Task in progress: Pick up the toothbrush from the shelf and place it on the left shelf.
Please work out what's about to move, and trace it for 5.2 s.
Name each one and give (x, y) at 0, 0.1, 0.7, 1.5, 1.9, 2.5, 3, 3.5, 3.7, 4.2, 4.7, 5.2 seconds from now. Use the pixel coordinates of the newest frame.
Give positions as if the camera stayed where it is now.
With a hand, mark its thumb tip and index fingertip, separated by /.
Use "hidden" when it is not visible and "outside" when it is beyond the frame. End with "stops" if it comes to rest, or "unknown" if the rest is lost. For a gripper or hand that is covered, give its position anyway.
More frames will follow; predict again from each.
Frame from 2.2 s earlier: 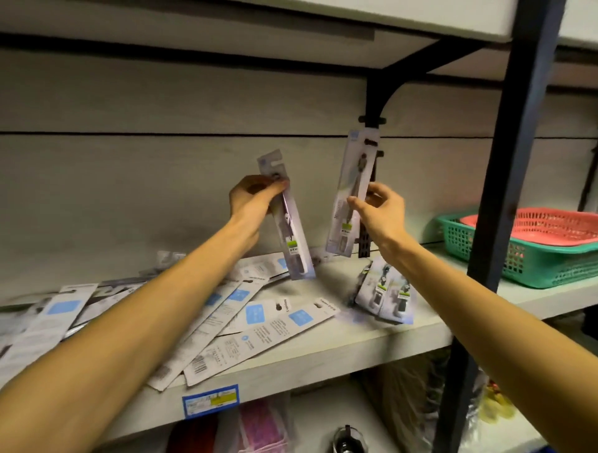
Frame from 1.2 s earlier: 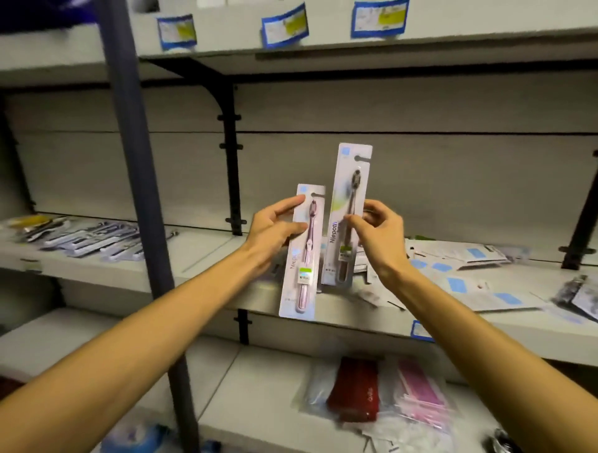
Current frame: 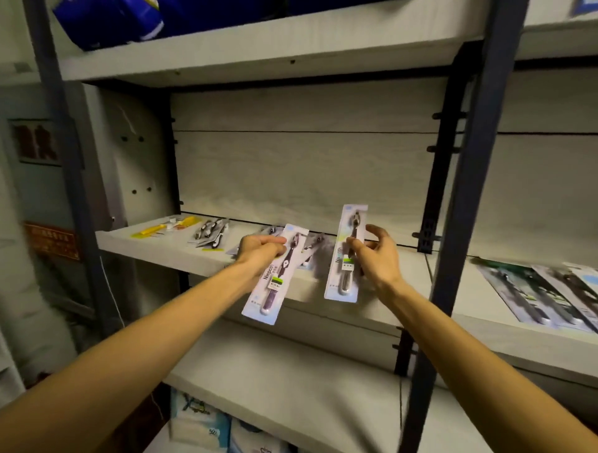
pink toothbrush pack: (278, 275) (280, 261) (304, 251) (297, 246) stops
blue toothbrush pack: (516, 294) (516, 294) (516, 294) (516, 294) (516, 294) (516, 294) (516, 294) (478, 275) (479, 271) (478, 265) (486, 244) (522, 238)
blue toothbrush pack: (553, 297) (553, 297) (553, 297) (553, 297) (553, 297) (553, 297) (553, 297) (553, 297) (553, 297) (529, 285) (547, 249) (580, 229)
left hand: (281, 252)/(285, 245) (281, 245)/(287, 236) (303, 235)/(314, 231) (346, 260)/(352, 250) (503, 328)/(502, 313) (544, 312)/(533, 307) (543, 302)/(508, 302) (495, 275)/(479, 278) (490, 267)/(470, 269) (483, 274)/(480, 266) (502, 276)/(472, 242) (533, 281)/(524, 257)
right hand: (351, 239)/(364, 227) (350, 231)/(364, 222) (340, 245)/(347, 245) (382, 279)/(385, 268) outside/(585, 365) outside (561, 295)/(575, 307) (532, 294)/(563, 303) (524, 296)/(549, 300) (540, 292)/(550, 304) (559, 276)/(569, 254) (590, 282)/outside

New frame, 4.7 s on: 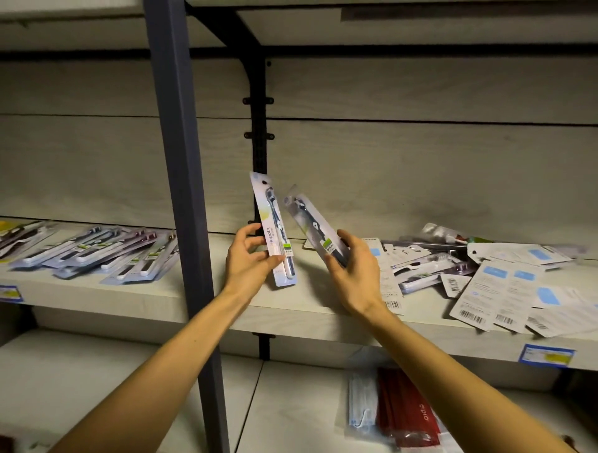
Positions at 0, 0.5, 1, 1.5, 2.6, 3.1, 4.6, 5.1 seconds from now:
blue toothbrush pack: (274, 230) (285, 223) (200, 232) (27, 268) (21, 240) (9, 247) (9, 247) hidden
blue toothbrush pack: (318, 230) (322, 211) (255, 210) (84, 253) (50, 230) (46, 243) (46, 243) hidden
left hand: (282, 260)/(261, 229) (292, 263)/(286, 240) (207, 299)/(203, 269) (29, 300)/(33, 276) (32, 234)/(40, 237) (56, 231)/(55, 240) (123, 363)/(144, 334) (275, 336)/(281, 308)
right hand: (325, 254)/(339, 233) (333, 258)/(345, 243) (237, 286)/(259, 251) (74, 294)/(109, 249) (46, 233)/(55, 231) (76, 237)/(100, 246) (179, 368)/(211, 344) (339, 341)/(354, 308)

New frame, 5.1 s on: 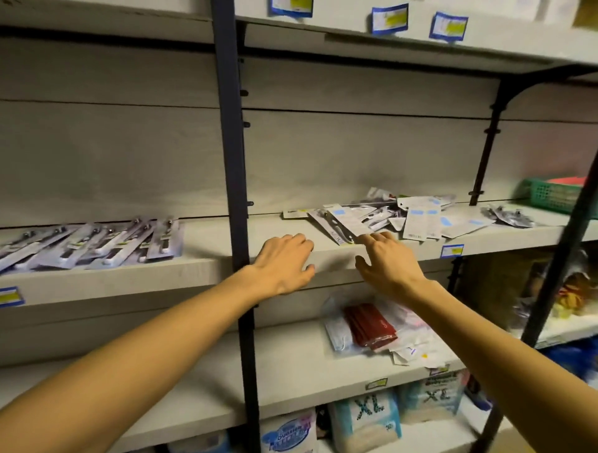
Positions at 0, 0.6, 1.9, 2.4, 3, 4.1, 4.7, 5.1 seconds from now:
yellow-edged Jing Pai toothbrush pack: (331, 227) (337, 232) (335, 178) (218, 206) outside outside outside outside
green toothbrush pack: (349, 220) (341, 209) (364, 165) (256, 163) (48, 249) outside outside (100, 231)
left hand: (314, 263)/(307, 248) (332, 218)/(321, 212) (328, 182)/(326, 171) (207, 205)/(204, 186) outside outside outside (88, 269)/(100, 257)
right hand: (356, 255)/(357, 237) (342, 213)/(350, 214) (371, 182)/(366, 171) (265, 191)/(265, 174) (84, 245)/(76, 230) outside/(13, 199) (10, 239)/(34, 203) (133, 266)/(151, 239)

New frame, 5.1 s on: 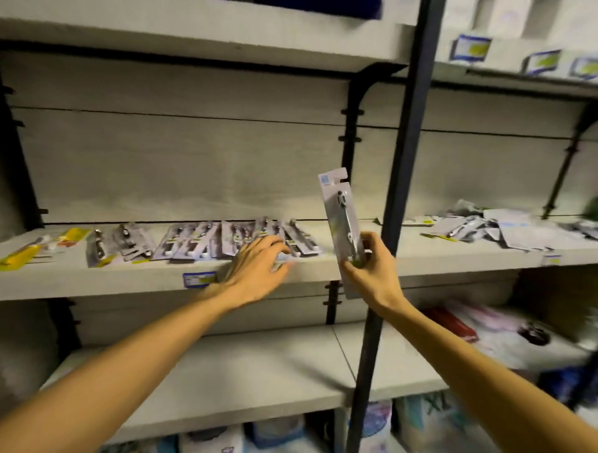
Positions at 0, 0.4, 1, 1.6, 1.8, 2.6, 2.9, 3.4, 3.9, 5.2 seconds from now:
green toothbrush pack: (343, 232) (539, 258) outside (597, 209) outside outside outside outside outside hidden
green toothbrush pack: hidden hidden hidden (541, 212) (541, 212) (523, 212) (529, 209) (537, 197) (528, 190) (532, 203)
green toothbrush pack: (562, 242) (562, 242) (562, 242) (562, 242) (562, 242) (563, 238) (583, 214) outside (582, 197) (575, 205)
left hand: (289, 261)/(288, 252) (452, 286)/(448, 272) (547, 235)/(541, 219) (553, 224)/(541, 217) (541, 223)/(529, 216) (524, 214)/(516, 215) (526, 209)/(521, 209) (532, 192)/(531, 195) (522, 181)/(514, 185) (518, 198)/(523, 198)
right hand: (338, 260)/(350, 240) (514, 274)/(528, 253) (596, 242)/outside (582, 214)/(587, 213) (587, 215)/(593, 218) (565, 227)/(563, 228) (584, 206)/(585, 209) outside (561, 194)/(561, 193) (560, 207)/(557, 208)

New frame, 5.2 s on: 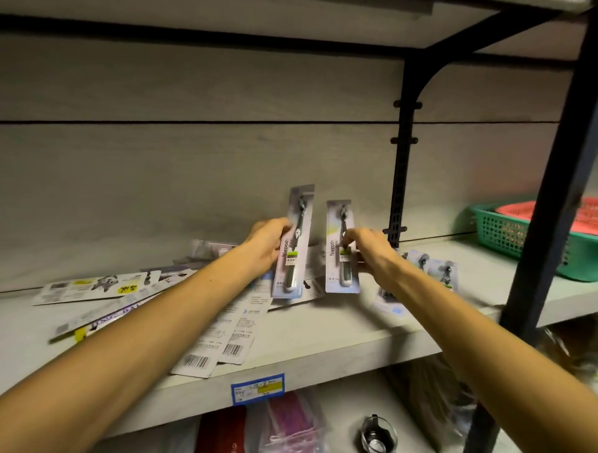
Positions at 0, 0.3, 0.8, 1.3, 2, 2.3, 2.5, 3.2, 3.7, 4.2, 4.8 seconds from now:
green toothbrush pack: (294, 242) (352, 258) (371, 283) (369, 293) (369, 293) (369, 293) (369, 293) (369, 293) (369, 293) (369, 293) hidden
green toothbrush pack: (342, 247) (392, 257) (400, 277) (397, 285) (397, 285) (397, 285) (397, 285) (397, 285) (397, 285) hidden hidden
brown toothbrush pack: (336, 252) (336, 252) (336, 252) (336, 252) (336, 229) (315, 196) (298, 181) (281, 190) (269, 190) (188, 220) outside
pink toothbrush pack: hidden hidden hidden hidden (320, 255) (333, 233) (329, 224) (334, 226) (338, 218) (265, 188) hidden
left hand: (290, 230)/(291, 230) (342, 261)/(350, 246) (361, 261)/(364, 253) (313, 239)/(313, 232) (326, 223)/(321, 226) (304, 187)/(304, 195) (288, 181)/(295, 182) (270, 190)/(277, 188) (272, 206)/(267, 199) (178, 224)/(160, 199) outside
right hand: (346, 243)/(342, 245) (389, 252)/(387, 249) (398, 260)/(406, 251) (332, 252)/(353, 253) (341, 244)/(356, 243) (352, 202)/(356, 202) (350, 188)/(346, 187) (320, 194)/(316, 181) (331, 201)/(334, 181) (273, 152)/(279, 164) outside

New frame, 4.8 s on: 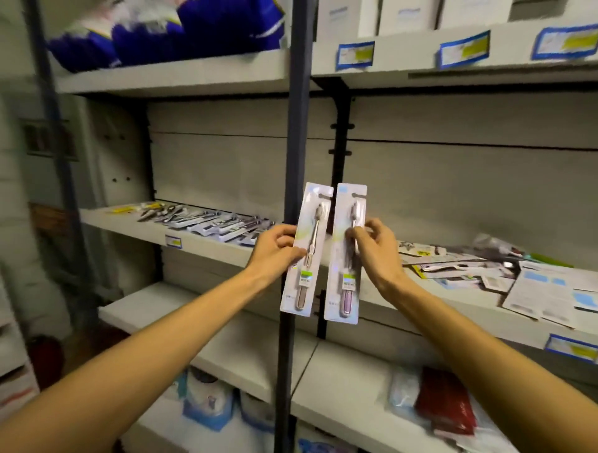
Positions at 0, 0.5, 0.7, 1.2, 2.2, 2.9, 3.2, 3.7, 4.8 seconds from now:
brown toothbrush pack: (307, 248) (204, 245) (213, 227) (254, 229) hidden hidden hidden hidden hidden
pink toothbrush pack: (347, 253) (249, 257) (253, 235) (267, 241) (247, 211) (228, 220) (227, 220) hidden hidden
left hand: (301, 256)/(301, 237) (204, 243)/(200, 225) (210, 227)/(217, 216) (249, 227)/(259, 227) (232, 211)/(239, 208) (220, 217)/(226, 221) (220, 209)/(228, 209) (235, 221)/(241, 212) (373, 241)/(384, 235)
right hand: (351, 231)/(348, 225) (255, 238)/(253, 238) (260, 216)/(262, 221) (280, 229)/(281, 236) (260, 202)/(263, 206) (241, 207)/(248, 221) (242, 213)/(259, 214) (247, 235)/(253, 226) (430, 261)/(434, 245)

